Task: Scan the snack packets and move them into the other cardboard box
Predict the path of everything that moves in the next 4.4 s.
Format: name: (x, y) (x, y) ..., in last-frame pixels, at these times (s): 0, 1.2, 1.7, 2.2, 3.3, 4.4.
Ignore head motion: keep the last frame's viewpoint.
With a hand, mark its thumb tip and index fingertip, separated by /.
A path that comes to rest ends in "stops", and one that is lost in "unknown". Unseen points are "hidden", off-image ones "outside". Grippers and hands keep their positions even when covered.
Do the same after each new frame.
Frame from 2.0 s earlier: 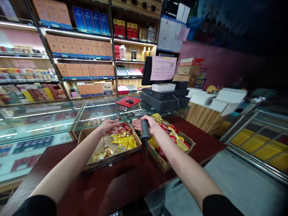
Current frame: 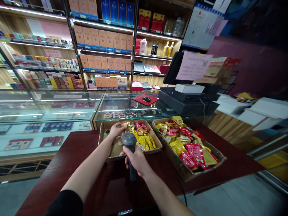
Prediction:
handheld barcode scanner: (130, 150) (132, 153) (142, 135) (173, 133) (168, 134) (144, 139)
gold foil snack packet: (126, 126) (125, 126) (129, 129) (159, 127) hidden hidden
left hand: (128, 127)/(122, 124) (127, 125)/(123, 124) (130, 127)/(124, 125) (162, 125)/(156, 125) (143, 124)/(140, 124) (132, 140)/(131, 137)
right hand: (123, 146)/(126, 148) (124, 150)/(127, 150) (137, 128)/(137, 128) (167, 125)/(170, 126) (163, 126)/(162, 124) (142, 133)/(140, 131)

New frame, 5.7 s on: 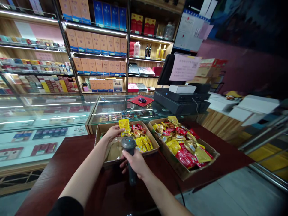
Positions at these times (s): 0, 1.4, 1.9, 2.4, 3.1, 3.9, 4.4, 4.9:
handheld barcode scanner: (130, 155) (130, 158) (146, 136) (181, 130) (191, 127) (141, 140) (141, 143) (136, 145)
yellow snack packet: (125, 127) (123, 125) (130, 127) (167, 122) hidden hidden hidden hidden
gold foil snack packet: hidden hidden hidden hidden hidden (128, 132) (121, 127) (121, 129)
left hand: (126, 130)/(125, 128) (125, 129)/(124, 127) (132, 130)/(131, 129) (169, 123)/(162, 122) (158, 121)/(153, 120) (130, 135)/(126, 134) (119, 122)/(117, 123) (123, 126)/(121, 125)
right hand: (122, 150)/(124, 151) (122, 155)/(123, 155) (142, 129)/(142, 128) (178, 123)/(177, 121) (189, 121)/(185, 118) (138, 133)/(134, 134) (136, 136)/(133, 138) (130, 138)/(129, 140)

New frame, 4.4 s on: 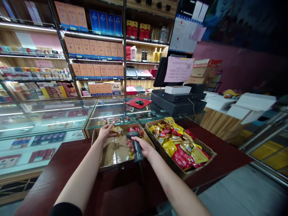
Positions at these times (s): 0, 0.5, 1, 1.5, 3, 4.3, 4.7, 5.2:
handheld barcode scanner: (136, 146) (131, 147) (126, 151) (126, 151) (128, 151) (211, 145) (169, 136) (140, 142)
gold foil snack packet: (117, 130) (117, 132) (119, 128) (119, 128) (121, 127) (193, 145) hidden hidden
left hand: (115, 125)/(113, 126) (119, 129)/(117, 128) (117, 123)/(118, 120) (118, 124)/(117, 124) (120, 124)/(116, 125) (182, 129)/(176, 127) (137, 126)/(133, 125) (133, 137)/(131, 133)
right hand: (132, 138)/(129, 140) (124, 141)/(124, 143) (118, 148)/(120, 149) (120, 148)/(121, 150) (121, 149)/(122, 153) (204, 138)/(201, 134) (164, 130)/(163, 127) (134, 137)/(135, 137)

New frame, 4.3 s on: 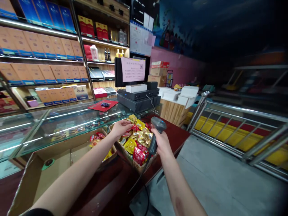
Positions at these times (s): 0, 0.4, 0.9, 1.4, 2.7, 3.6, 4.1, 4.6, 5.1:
handheld barcode scanner: (156, 133) (122, 135) (96, 150) (95, 151) (97, 141) (79, 170) (76, 172) (78, 170) (107, 137)
gold foil snack packet: hidden hidden (90, 145) (76, 148) (82, 152) (76, 143) (77, 143) (77, 143) (96, 137)
left hand: (134, 125)/(131, 124) (92, 133)/(89, 133) (94, 145)/(91, 141) (77, 142)/(74, 142) (84, 145)/(87, 145) (77, 141)/(79, 139) (76, 140)/(79, 138) (77, 142)/(79, 139) (97, 135)/(97, 135)
right hand: (150, 128)/(150, 125) (116, 131)/(117, 128) (88, 146)/(90, 146) (87, 148)/(89, 146) (91, 138)/(92, 135) (66, 171)/(74, 170) (63, 173)/(69, 178) (65, 170)/(70, 174) (100, 133)/(101, 132)

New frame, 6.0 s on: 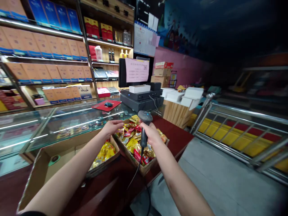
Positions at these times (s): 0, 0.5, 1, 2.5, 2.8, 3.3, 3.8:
handheld barcode scanner: (144, 126) (101, 143) (99, 145) (81, 157) (79, 168) stops
yellow snack packet: hidden hidden (96, 149) (76, 141) (77, 141) (78, 140) (79, 139)
left hand: (125, 124)/(123, 123) (91, 143)/(92, 141) (98, 155)/(95, 156) (76, 142)/(79, 141) (78, 143)/(80, 141) (79, 142)/(80, 140) (79, 140)/(80, 138)
right hand: (139, 124)/(139, 122) (93, 140)/(95, 137) (92, 140)/(97, 138) (69, 155)/(74, 153) (67, 167)/(74, 167) (69, 168)/(73, 171) (70, 168)/(74, 173)

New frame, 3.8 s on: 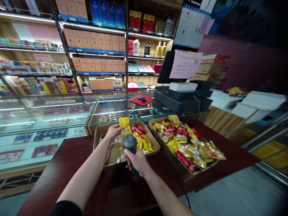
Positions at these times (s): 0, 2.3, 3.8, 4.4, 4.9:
handheld barcode scanner: (131, 152) (146, 139) (130, 153) stops
yellow snack packet: (125, 126) (178, 138) stops
yellow snack packet: hidden (135, 144) (122, 126) stops
left hand: (126, 127)/(124, 126) (135, 143)/(132, 142) (123, 126)/(122, 125) stops
right hand: (125, 149)/(127, 154) (139, 133)/(140, 132) (122, 149)/(123, 152) (123, 150)/(124, 155) (123, 150)/(124, 155)

